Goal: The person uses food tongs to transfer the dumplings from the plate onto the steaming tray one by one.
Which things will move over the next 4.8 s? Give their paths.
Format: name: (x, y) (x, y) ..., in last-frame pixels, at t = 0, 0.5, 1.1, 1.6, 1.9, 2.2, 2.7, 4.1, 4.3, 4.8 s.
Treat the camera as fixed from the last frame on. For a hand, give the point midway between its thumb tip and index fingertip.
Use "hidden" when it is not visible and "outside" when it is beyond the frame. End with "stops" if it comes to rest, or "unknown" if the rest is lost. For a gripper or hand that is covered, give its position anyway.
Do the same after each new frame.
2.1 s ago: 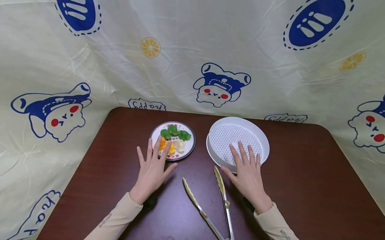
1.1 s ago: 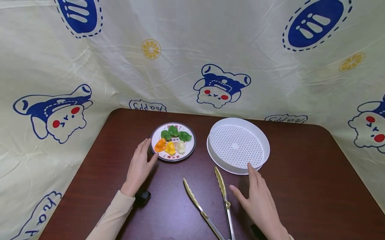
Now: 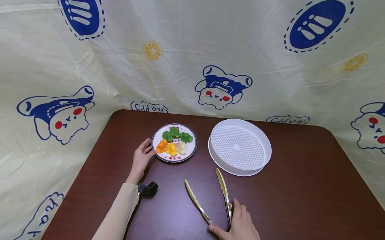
metal tongs with cream tips: (217, 210) (216, 210) (216, 210) (215, 210) (213, 204) (217, 193) (218, 182) (209, 164) (208, 162) (205, 160)
right hand: (228, 211) (225, 211) (225, 211) (224, 212) (222, 204) (224, 193) (228, 181) (215, 163) (214, 161) (212, 159)

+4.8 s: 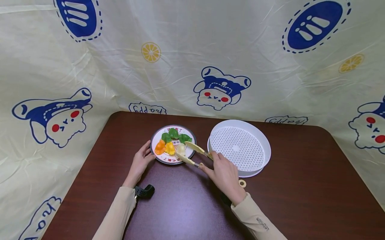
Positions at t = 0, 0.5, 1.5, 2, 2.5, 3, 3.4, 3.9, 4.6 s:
metal tongs with cream tips: (205, 161) (204, 160) (215, 151) (229, 147) (244, 143) (258, 142) (264, 141) stops
white dumpling: (181, 149) (180, 150) (185, 142) (198, 138) (213, 135) (228, 133) (235, 133) (239, 134) (241, 135)
right hand: (212, 160) (211, 159) (221, 150) (236, 146) (251, 142) (265, 140) (271, 138) stops

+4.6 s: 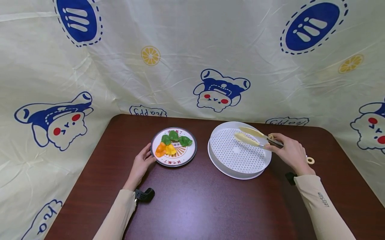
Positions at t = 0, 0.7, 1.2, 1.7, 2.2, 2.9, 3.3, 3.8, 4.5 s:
metal tongs with cream tips: (267, 142) (246, 143) (222, 148) (205, 151) (196, 155) (195, 155) (198, 154) (203, 152) (216, 148)
yellow dumpling: (170, 150) (170, 150) (170, 150) (170, 150) (170, 150) (171, 150) (173, 148) (176, 145) (187, 140)
right hand: (272, 140) (253, 141) (230, 148) (212, 150) (202, 153) (201, 154) (204, 154) (209, 151) (222, 146)

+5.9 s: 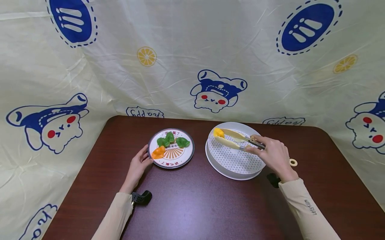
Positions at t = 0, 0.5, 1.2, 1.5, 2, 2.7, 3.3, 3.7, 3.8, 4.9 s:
metal tongs with cream tips: (248, 145) (252, 145) (250, 145) (250, 145) (241, 143) (206, 149) (188, 154) (185, 152) (184, 152) (191, 155)
right hand: (255, 142) (258, 143) (256, 144) (256, 144) (247, 141) (212, 148) (195, 151) (193, 149) (192, 149) (197, 153)

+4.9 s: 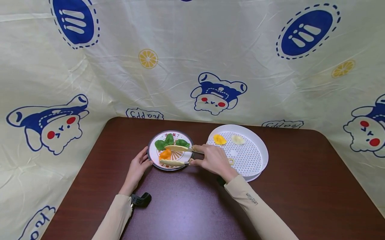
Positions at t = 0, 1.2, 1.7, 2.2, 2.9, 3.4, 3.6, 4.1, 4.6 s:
metal tongs with cream tips: (191, 157) (228, 149) (248, 153) (267, 158) (276, 160) (273, 158) (266, 155) (241, 152) (216, 151)
orange dumpling: (165, 155) (199, 141) (220, 142) (238, 146) (247, 148) (244, 153) stops
right hand: (197, 155) (234, 147) (255, 151) (271, 156) (280, 159) (277, 156) (270, 154) (248, 150) (223, 149)

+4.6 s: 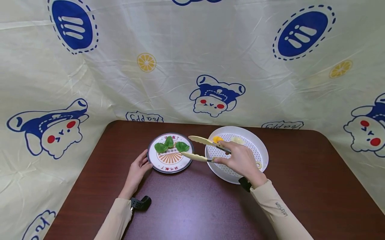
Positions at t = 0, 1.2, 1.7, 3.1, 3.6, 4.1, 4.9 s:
metal tongs with cream tips: (215, 153) (201, 152) (206, 149) (241, 152) (242, 157) (242, 159) (231, 151)
green dumpling: (182, 147) (182, 148) (182, 144) (216, 143) (218, 150) (218, 152) (217, 155)
right hand: (222, 151) (207, 151) (211, 148) (248, 150) (250, 155) (249, 156) (238, 149)

